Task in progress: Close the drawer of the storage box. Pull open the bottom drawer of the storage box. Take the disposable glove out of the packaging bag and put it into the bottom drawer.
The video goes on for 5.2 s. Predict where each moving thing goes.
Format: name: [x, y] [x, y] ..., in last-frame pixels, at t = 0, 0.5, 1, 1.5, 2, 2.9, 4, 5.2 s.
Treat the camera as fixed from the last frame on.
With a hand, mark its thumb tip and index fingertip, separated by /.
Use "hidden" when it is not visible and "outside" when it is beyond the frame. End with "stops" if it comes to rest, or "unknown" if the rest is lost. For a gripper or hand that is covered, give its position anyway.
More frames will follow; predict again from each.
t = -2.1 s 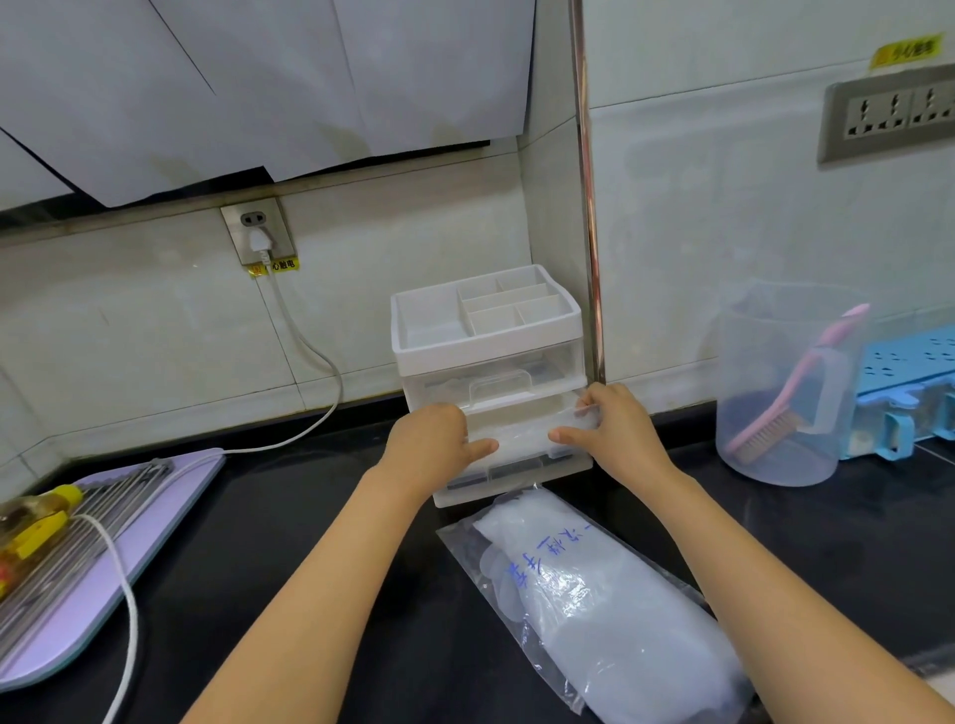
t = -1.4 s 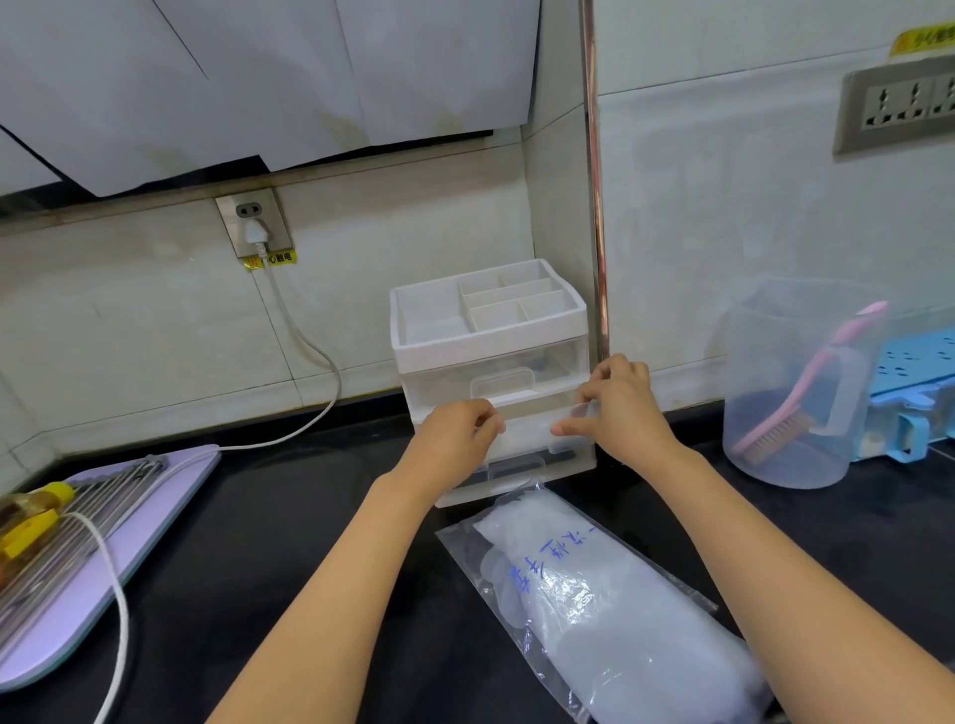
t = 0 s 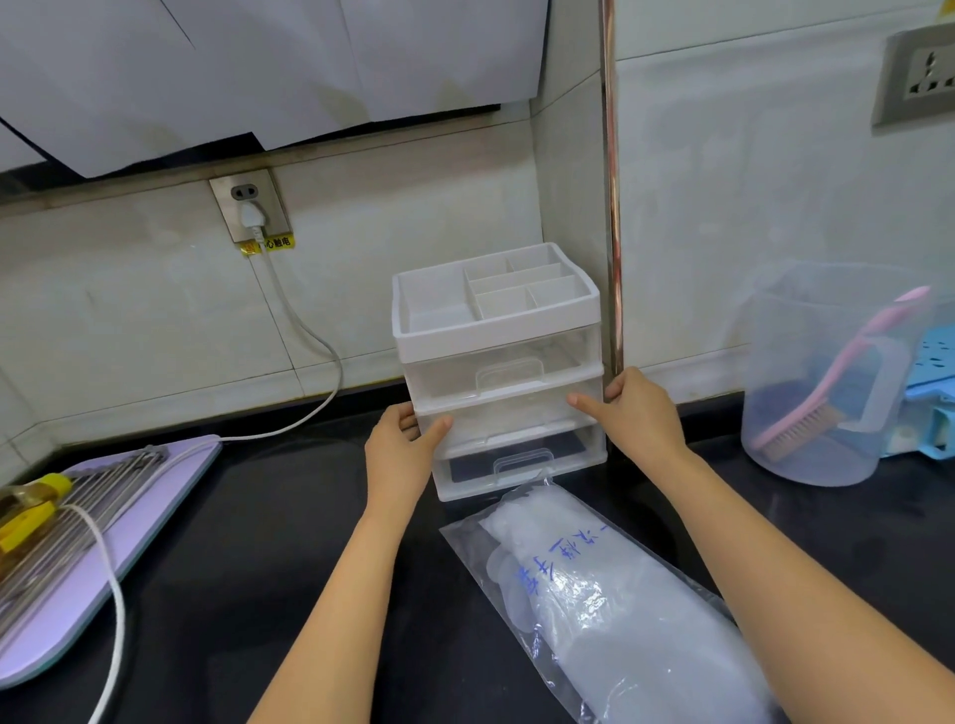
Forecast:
clear plastic drawer: [521, 461] [521, 461] [521, 461] [509, 465] [514, 485] [516, 513] [540, 518] [540, 518]
plastic bag of gloves with blue writing: [612, 606] [614, 614] [550, 632] [550, 632] [550, 632] [557, 643] [527, 666] [547, 668]
clear disposable glove: hidden hidden hidden hidden hidden hidden [694, 678] [803, 631]
left hand: [446, 413]/[421, 398] [465, 476]/[436, 456] [438, 506]/[423, 478] [438, 490]/[434, 472] [443, 495]/[433, 470] [505, 655]/[482, 590] [722, 723]/[685, 643] [631, 588]/[624, 495]
right hand: [569, 393]/[607, 398] [566, 548]/[592, 518] [501, 486]/[503, 485] [518, 450]/[518, 457] [534, 479]/[527, 489] [571, 501]/[558, 498] [714, 699]/[699, 695] [860, 409]/[887, 450]

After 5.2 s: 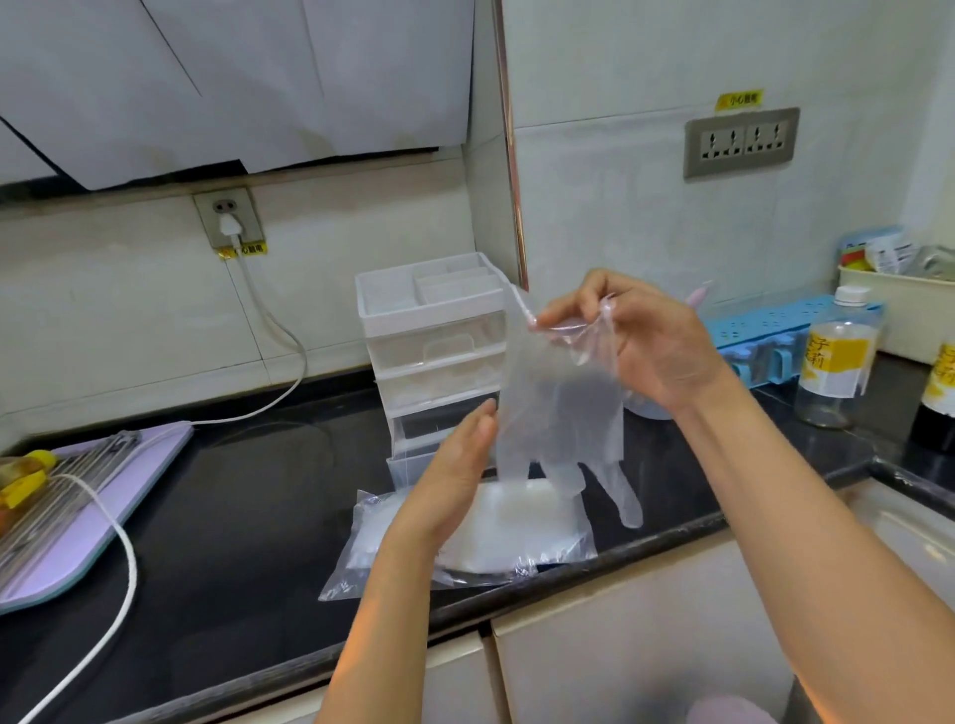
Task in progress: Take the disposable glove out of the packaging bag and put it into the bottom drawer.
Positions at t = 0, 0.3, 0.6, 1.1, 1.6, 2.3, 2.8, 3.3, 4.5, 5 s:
clear disposable glove: [564, 403] [525, 426] [484, 426] [442, 396] [470, 415] [460, 438] [465, 436] stops
clear disposable glove: hidden hidden hidden hidden hidden hidden hidden hidden [569, 517] [587, 440]
left hand: [503, 416]/[515, 400] [513, 414]/[523, 414] [468, 409]/[450, 416] [406, 368]/[390, 358] [453, 418]/[456, 426] [451, 456]/[440, 450] [456, 459]/[441, 450] [458, 417]/[440, 422] [576, 551]/[563, 521] [587, 548]/[546, 489]
right hand: [593, 313]/[589, 321] [555, 299]/[560, 317] [505, 348]/[493, 358] [480, 356]/[484, 355] [494, 394]/[497, 402] [487, 441]/[460, 435] [490, 452]/[482, 430] [484, 398]/[504, 410] [567, 506]/[574, 529] [626, 375]/[625, 380]

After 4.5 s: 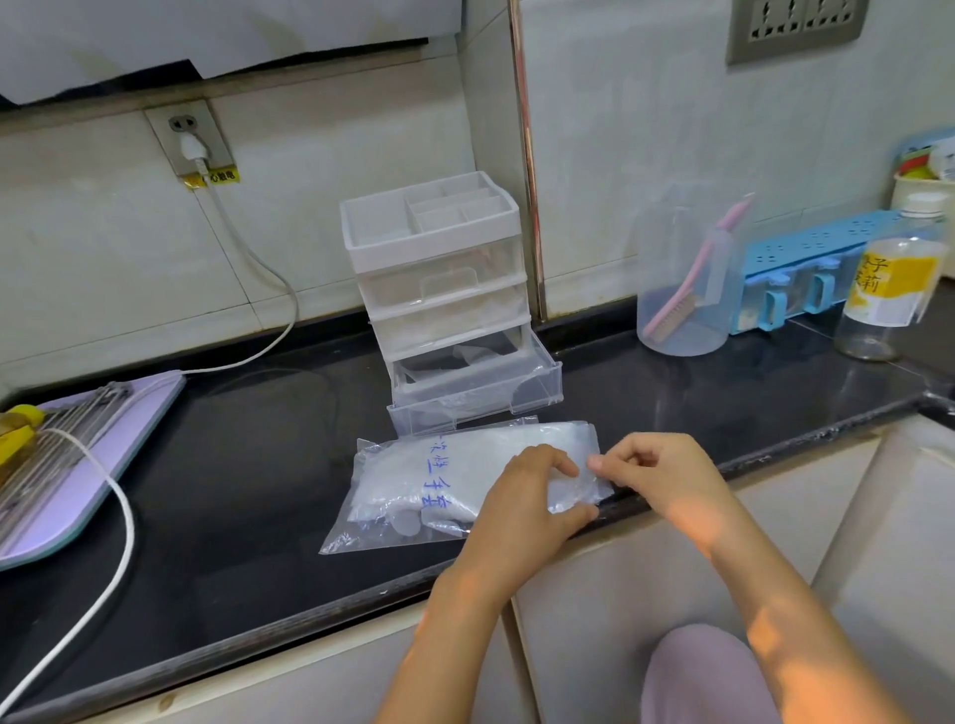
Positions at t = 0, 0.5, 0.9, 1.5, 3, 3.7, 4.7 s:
clear disposable glove: [586, 466] [612, 374] [616, 324] [483, 363] [463, 352] [464, 360] [468, 372]
left hand: [594, 501]/[580, 469] [607, 499]/[560, 436] [566, 333]/[573, 322] [491, 324]/[472, 340] [464, 394]/[474, 375] [449, 387]/[455, 375] [533, 437]/[529, 417]
right hand: [585, 454]/[593, 478] [659, 305]/[658, 312] [592, 190]/[586, 208] [501, 307]/[508, 316] [488, 388]/[479, 395] [498, 379]/[500, 379] [583, 422]/[599, 432]

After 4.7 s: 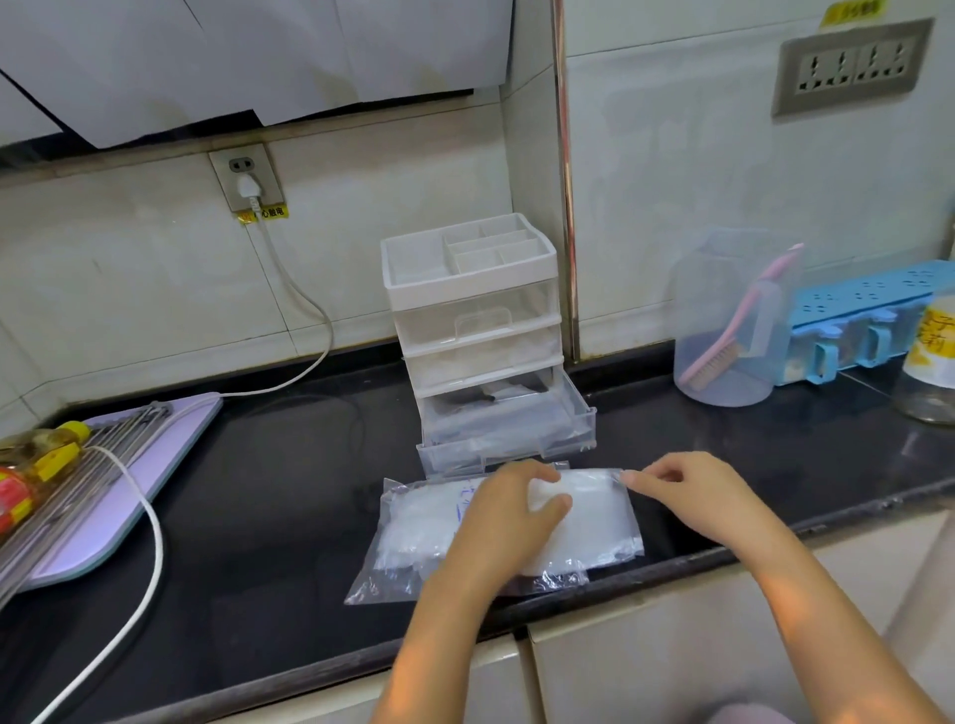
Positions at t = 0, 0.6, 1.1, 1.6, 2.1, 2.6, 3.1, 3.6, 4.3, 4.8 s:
clear disposable glove: hidden [627, 520] [630, 523] [667, 481] [791, 491] [588, 437] [481, 311] [507, 358] [491, 384] [498, 401]
left hand: [565, 490]/[561, 467] [619, 536]/[584, 482] [602, 526]/[586, 479] [610, 524]/[582, 481] [579, 387]/[577, 369] [541, 399]/[535, 407] [437, 297]/[426, 298] [474, 422]/[468, 419] [503, 417]/[473, 445] [470, 436]/[469, 439]
right hand: [618, 475]/[634, 486] [636, 469]/[623, 474] [616, 473]/[610, 479] [703, 397]/[687, 396] [570, 357]/[542, 329] [569, 374]/[593, 372] [524, 275]/[523, 269] [587, 370]/[552, 386] [526, 416]/[516, 426] [535, 431]/[503, 404]

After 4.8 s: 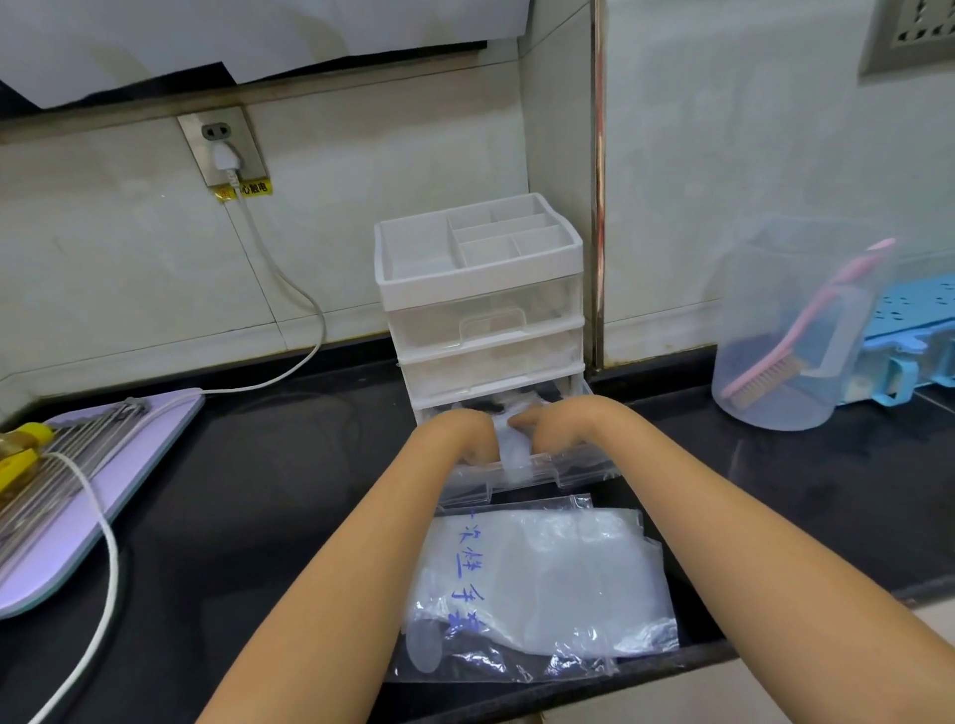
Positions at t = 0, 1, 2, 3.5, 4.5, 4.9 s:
plastic bag of gloves with blue writing: [519, 587] [503, 591] [500, 588] [510, 580] stops
clear disposable glove: [512, 440] [505, 461] [505, 461] [505, 461] [505, 461] hidden
clear disposable glove: hidden hidden [648, 566] [775, 603] [487, 329] [503, 381]
left hand: [475, 454]/[474, 456] [631, 563]/[609, 510] [610, 564]/[622, 504] [611, 434]/[613, 380] [438, 313]/[423, 316] [467, 432]/[466, 430]
right hand: [551, 451]/[514, 416] [654, 518]/[651, 531] [667, 531]/[662, 546] [622, 425]/[602, 428] [560, 273]/[548, 263] [606, 378]/[573, 399]

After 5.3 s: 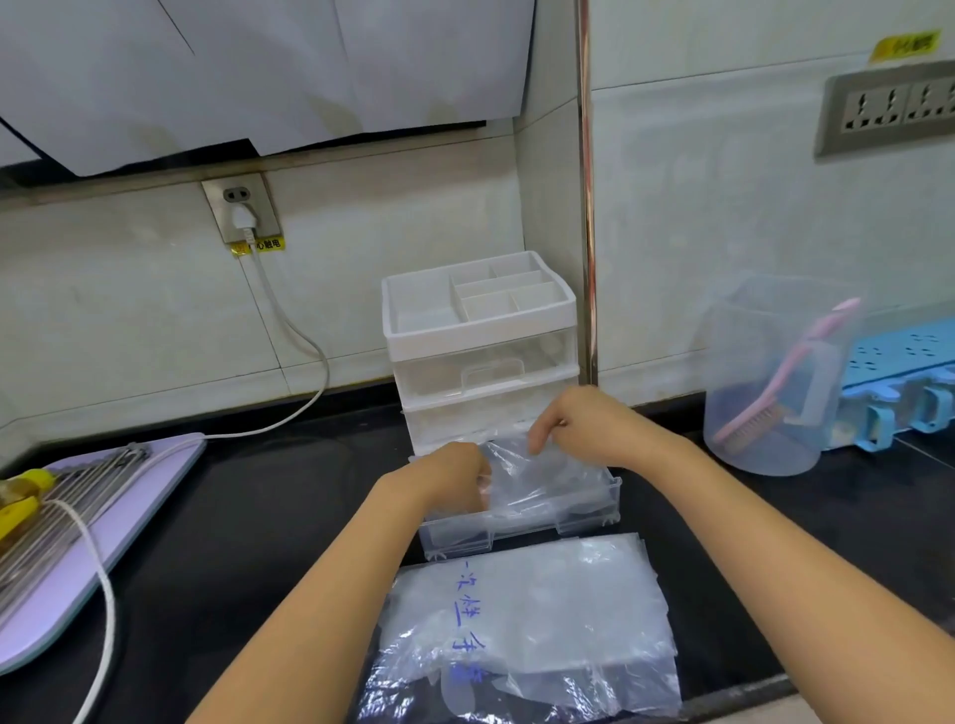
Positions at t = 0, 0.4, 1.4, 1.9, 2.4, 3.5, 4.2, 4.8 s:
plastic bag of gloves with blue writing: [515, 627] [515, 627] [515, 627] [515, 627] [504, 634] [497, 647] stops
clear disposable glove: [525, 475] [499, 482] [517, 489] [538, 570] stops
clear disposable glove: hidden hidden hidden hidden hidden [646, 592] [670, 557] [608, 521]
left hand: [473, 497]/[476, 498] [503, 462]/[488, 480] [481, 508]/[485, 502] [566, 540]/[546, 499] [618, 689]/[586, 594] [613, 683]/[588, 590] [665, 585]/[568, 464] [565, 521]/[579, 515]
right hand: [559, 427]/[530, 451] [538, 502]/[500, 471] [538, 461]/[541, 465] [608, 544]/[588, 541] [685, 690]/[633, 636] [683, 516]/[667, 519] [559, 408]/[570, 416] [537, 407]/[556, 408]

